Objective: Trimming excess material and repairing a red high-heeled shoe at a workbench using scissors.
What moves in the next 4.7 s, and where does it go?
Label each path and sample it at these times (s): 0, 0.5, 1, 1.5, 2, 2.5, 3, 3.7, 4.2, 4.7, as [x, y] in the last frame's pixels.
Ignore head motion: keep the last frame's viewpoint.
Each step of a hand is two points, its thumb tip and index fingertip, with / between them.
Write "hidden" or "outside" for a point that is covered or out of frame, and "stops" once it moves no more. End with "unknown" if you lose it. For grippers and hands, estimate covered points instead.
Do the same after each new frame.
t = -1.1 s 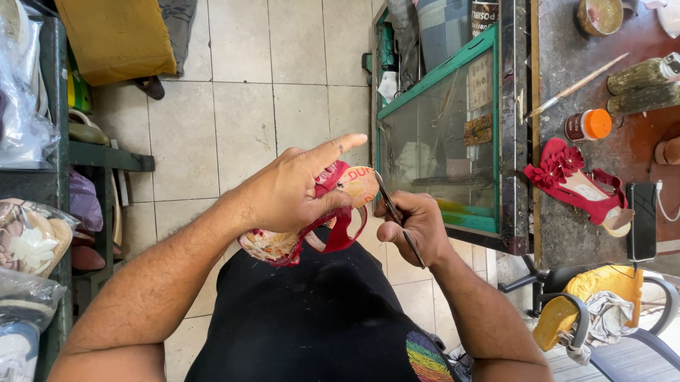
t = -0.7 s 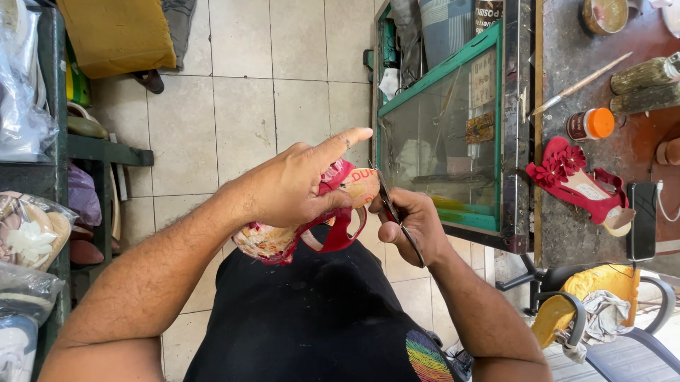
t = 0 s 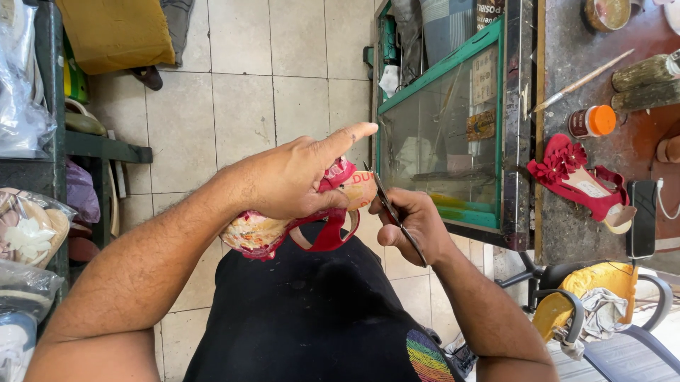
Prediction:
red high-heeled sandal: [308, 212] [300, 213] [297, 217] [302, 208] [299, 207] [293, 205] [291, 205] [289, 203] [288, 201] [302, 163]
metal scissors: [394, 213] [395, 214] [398, 218] [395, 212] [393, 210] [394, 213] [390, 211] [395, 213] [393, 212] [379, 159]
left hand: [344, 204]/[367, 129] [341, 205]/[372, 124] [340, 217]/[377, 144] [337, 204]/[346, 181] [334, 209]/[341, 185] [329, 211]/[339, 186] [332, 211]/[341, 183] [325, 215]/[342, 187] [327, 215]/[341, 186] [319, 143]/[318, 116]
right hand: [378, 239]/[375, 219] [381, 238]/[381, 222] [380, 246]/[383, 228] [376, 235]/[384, 227] [384, 243]/[378, 223] [381, 244]/[383, 227] [382, 242]/[382, 224] [390, 254]/[389, 224] [371, 241]/[385, 216] [355, 183]/[370, 159]

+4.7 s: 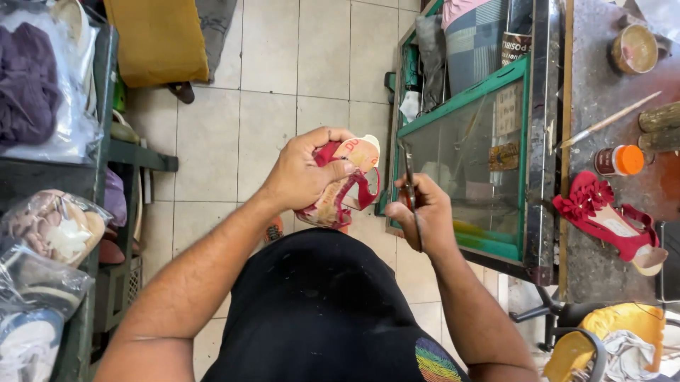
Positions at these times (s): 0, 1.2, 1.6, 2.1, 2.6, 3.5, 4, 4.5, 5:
red high-heeled sandal: [338, 186] [314, 151] [333, 191] [339, 214] [333, 159] [296, 157] [343, 135] [413, 79] [436, 23]
metal scissors: [409, 186] [398, 174] [395, 171] [396, 191] [407, 185] [385, 186] [413, 165] [461, 101] [486, 22]
left hand: [355, 169]/[356, 143] [331, 189]/[335, 190] [346, 176]/[343, 169] [347, 190]/[347, 185] [366, 208]/[372, 198] [348, 202]/[341, 168] [386, 170]/[384, 138] [431, 106]/[440, 78] [438, 21]/outside
right hand: [386, 208]/[400, 185] [350, 188]/[377, 170] [355, 186]/[378, 165] [359, 192]/[371, 179] [365, 201]/[384, 183] [354, 198]/[370, 182] [387, 172]/[401, 160] [428, 108]/[448, 97] [460, 30]/[471, 23]

